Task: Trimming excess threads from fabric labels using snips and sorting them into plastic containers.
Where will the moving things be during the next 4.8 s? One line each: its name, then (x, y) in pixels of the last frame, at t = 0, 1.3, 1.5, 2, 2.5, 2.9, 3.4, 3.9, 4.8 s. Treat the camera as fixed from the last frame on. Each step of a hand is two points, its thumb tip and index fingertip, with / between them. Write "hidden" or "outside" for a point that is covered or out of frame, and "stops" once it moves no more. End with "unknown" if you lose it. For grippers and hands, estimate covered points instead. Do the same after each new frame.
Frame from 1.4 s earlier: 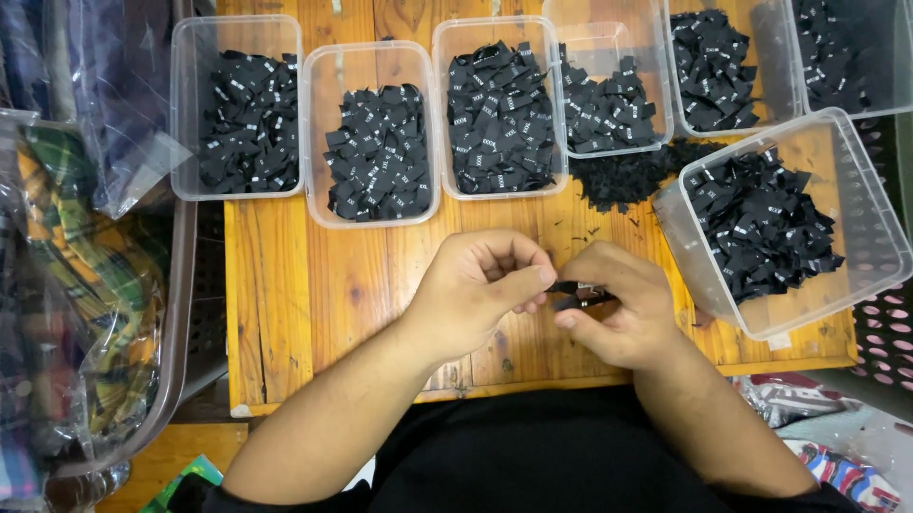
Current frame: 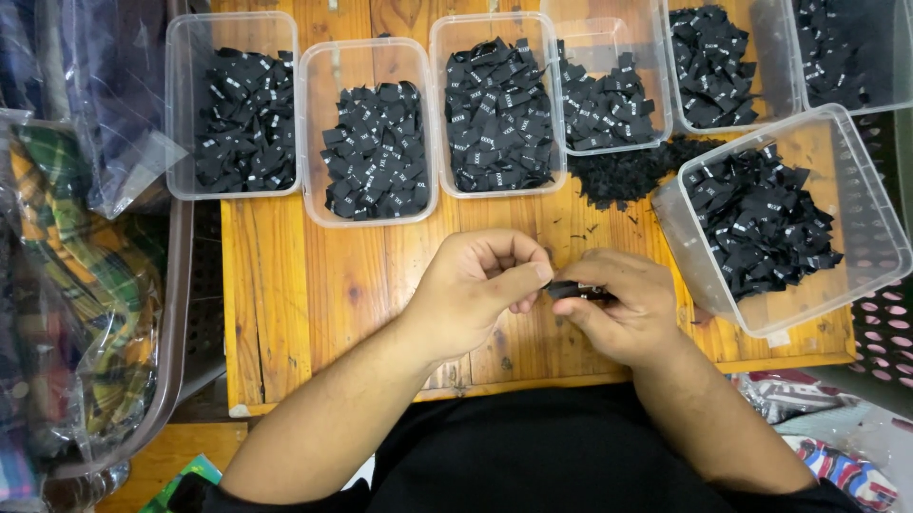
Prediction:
black thread snips: (583, 291) (568, 273) (567, 273) (620, 259) (623, 265) (580, 256) (570, 257) stops
small black fabric label: (548, 286) (557, 255) (558, 253) (572, 266) (571, 270) (547, 241) stops
left hand: (548, 270)/(552, 275) (547, 256)/(535, 225) (549, 253)/(537, 228) (567, 263)/(565, 259) (570, 271)/(571, 255) (543, 245)/(545, 232) (544, 246)/(541, 236) (542, 243)/(543, 240) (544, 250)/(544, 245)
right hand: (545, 298)/(549, 286) (578, 279)/(549, 293) (581, 279)/(547, 299) (576, 271)/(577, 253) (575, 269)/(579, 260) (591, 263)/(551, 258) (585, 266)/(540, 261) (570, 265)/(542, 259) (573, 266)/(550, 269)

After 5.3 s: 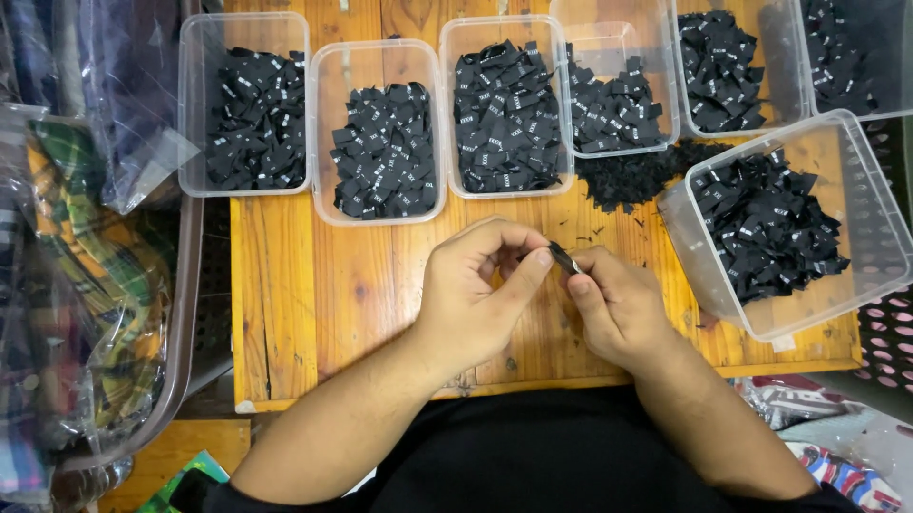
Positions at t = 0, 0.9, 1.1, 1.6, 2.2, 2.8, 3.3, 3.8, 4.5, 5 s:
black thread snips: (569, 264) (569, 264) (569, 265) (570, 267) (582, 264) (573, 269) (572, 266) (582, 263) (572, 265) (618, 240)
left hand: (548, 250)/(548, 245) (549, 253)/(549, 247) (549, 255)/(549, 250) (550, 258)/(550, 252) (551, 259)/(552, 253) (551, 254)/(551, 246) (550, 254)/(553, 246) (550, 253)/(553, 245) (550, 254)/(552, 243) (542, 253)/(543, 209)
right hand: (582, 264)/(562, 276) (578, 265)/(562, 279) (578, 269)/(562, 282) (578, 270)/(566, 283) (594, 269)/(574, 282) (583, 270)/(566, 283) (583, 269)/(566, 282) (594, 267)/(571, 288) (582, 264)/(567, 280) (638, 242)/(592, 256)

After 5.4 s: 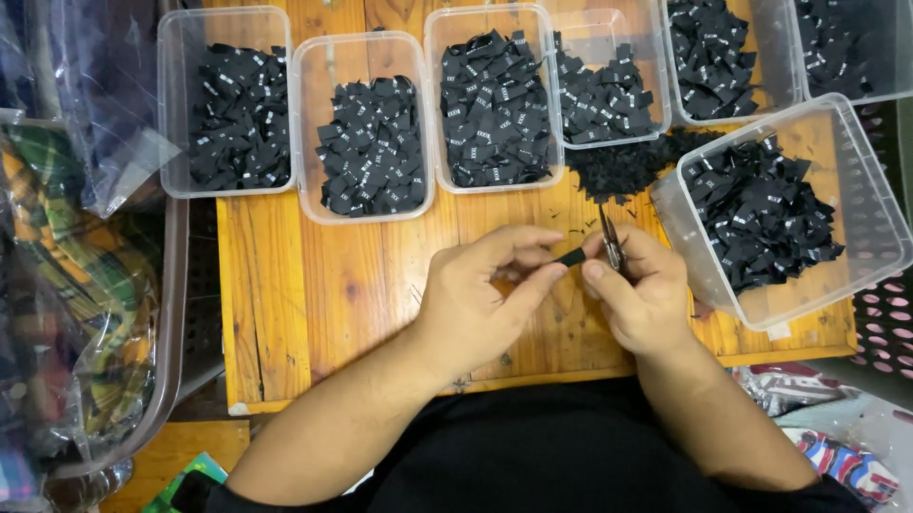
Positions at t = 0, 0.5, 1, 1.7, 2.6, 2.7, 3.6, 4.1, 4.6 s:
black thread snips: (612, 245) (622, 236) (615, 237) (575, 303) (727, 208) (729, 206) (823, 223) (596, 266) (589, 256)
left hand: (558, 263)/(560, 235) (546, 247)/(555, 245) (542, 258)/(542, 258) (429, 156)/(412, 123) (568, 255)/(574, 232) (565, 254)/(574, 230) (564, 258)/(577, 248) (554, 270)/(550, 254) (541, 249)/(541, 232)
right hand: (585, 261)/(580, 252) (588, 248)/(588, 252) (598, 248)/(579, 219) (561, 312)/(548, 297) (716, 210)/(718, 208) (716, 208)/(722, 206) (741, 211)/(759, 206) (542, 267)/(549, 260) (606, 256)/(553, 265)

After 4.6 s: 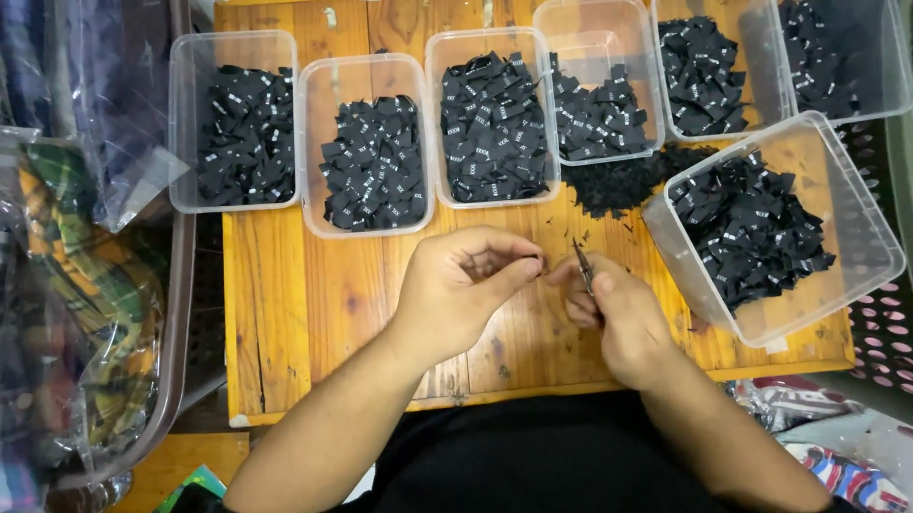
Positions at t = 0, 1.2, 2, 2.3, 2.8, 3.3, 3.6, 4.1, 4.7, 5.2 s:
black thread snips: (586, 271) (609, 278) (582, 276) (572, 276) (564, 278) (564, 278) (578, 271) (599, 282) (602, 294) (604, 285)
small black fabric label: (541, 261) (552, 274) (549, 264) (545, 262) (549, 264) (549, 267) (547, 263) (543, 262) (560, 291) (558, 291)
left hand: (538, 265)/(538, 248) (553, 288)/(539, 257) (542, 262)/(552, 259) (536, 259)/(545, 258) (541, 260)/(547, 265) (542, 260)/(547, 268) (540, 258)/(543, 253) (528, 257)/(549, 239) (562, 291)/(591, 271) (554, 297)/(550, 287)
right hand: (602, 271)/(551, 280) (573, 280)/(567, 263) (596, 277)/(553, 287) (584, 278)/(556, 302) (574, 278)/(552, 305) (576, 275)/(558, 311) (589, 276)/(561, 300) (569, 284)/(562, 276) (559, 297)/(562, 297) (570, 291)/(563, 287)

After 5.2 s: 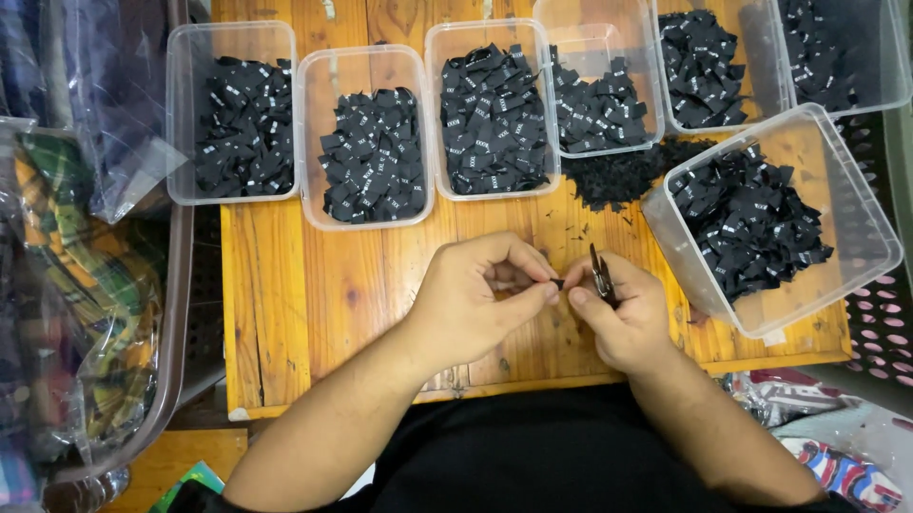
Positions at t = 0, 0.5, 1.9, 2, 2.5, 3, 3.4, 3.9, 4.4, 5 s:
black thread snips: (602, 278) (601, 280) (564, 271) stops
small black fabric label: (556, 284) (557, 278) (549, 256) stops
left hand: (553, 288)/(549, 279) (555, 283)/(565, 270) (545, 260)/(548, 245) stops
right hand: (569, 283)/(562, 279) (561, 283)/(564, 281) (567, 279)/(551, 304) (568, 277)/(552, 306) (569, 276)/(555, 304) (567, 273)/(557, 308) (567, 273)/(555, 301) stops

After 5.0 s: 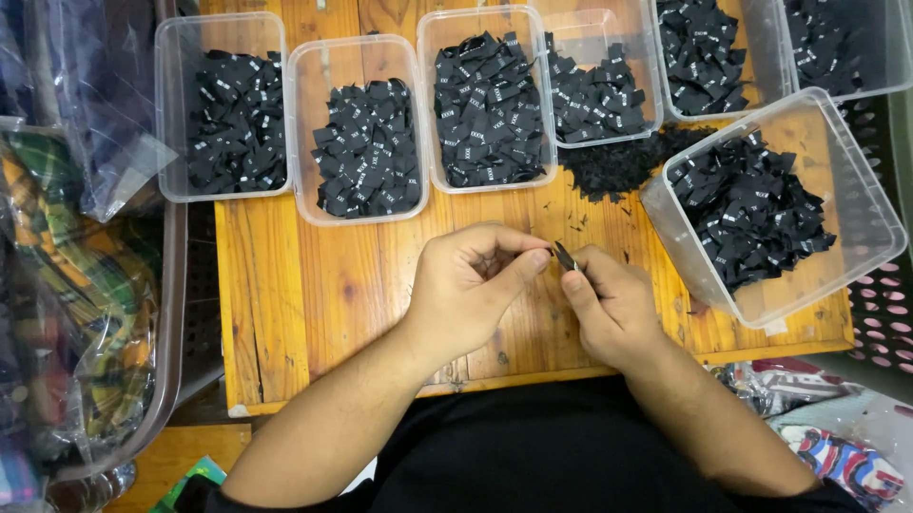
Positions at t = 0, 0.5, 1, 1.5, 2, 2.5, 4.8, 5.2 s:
black thread snips: (568, 259) (561, 260) (602, 259) (694, 325) (883, 240) (907, 236) outside (526, 51)
small black fabric label: (549, 251) (548, 250) (554, 249) (634, 310) hidden hidden hidden hidden
large clear plastic container of labels: (773, 209) (773, 209) (773, 209) (773, 209) (779, 209) (753, 249) (626, 341) (626, 341)
left hand: (545, 251)/(550, 240) (545, 252)/(549, 242) (541, 258)/(553, 225) (567, 287)/(576, 238) (677, 344)/(730, 282) (690, 339)/(651, 322) (677, 397)/(653, 415) (584, 42)/outside
right hand: (570, 264)/(557, 289) (564, 263)/(553, 290) (577, 257)/(572, 249) (651, 310)/(655, 315) (837, 223)/(845, 260) (841, 218)/(897, 257) outside (546, 90)/(556, 54)

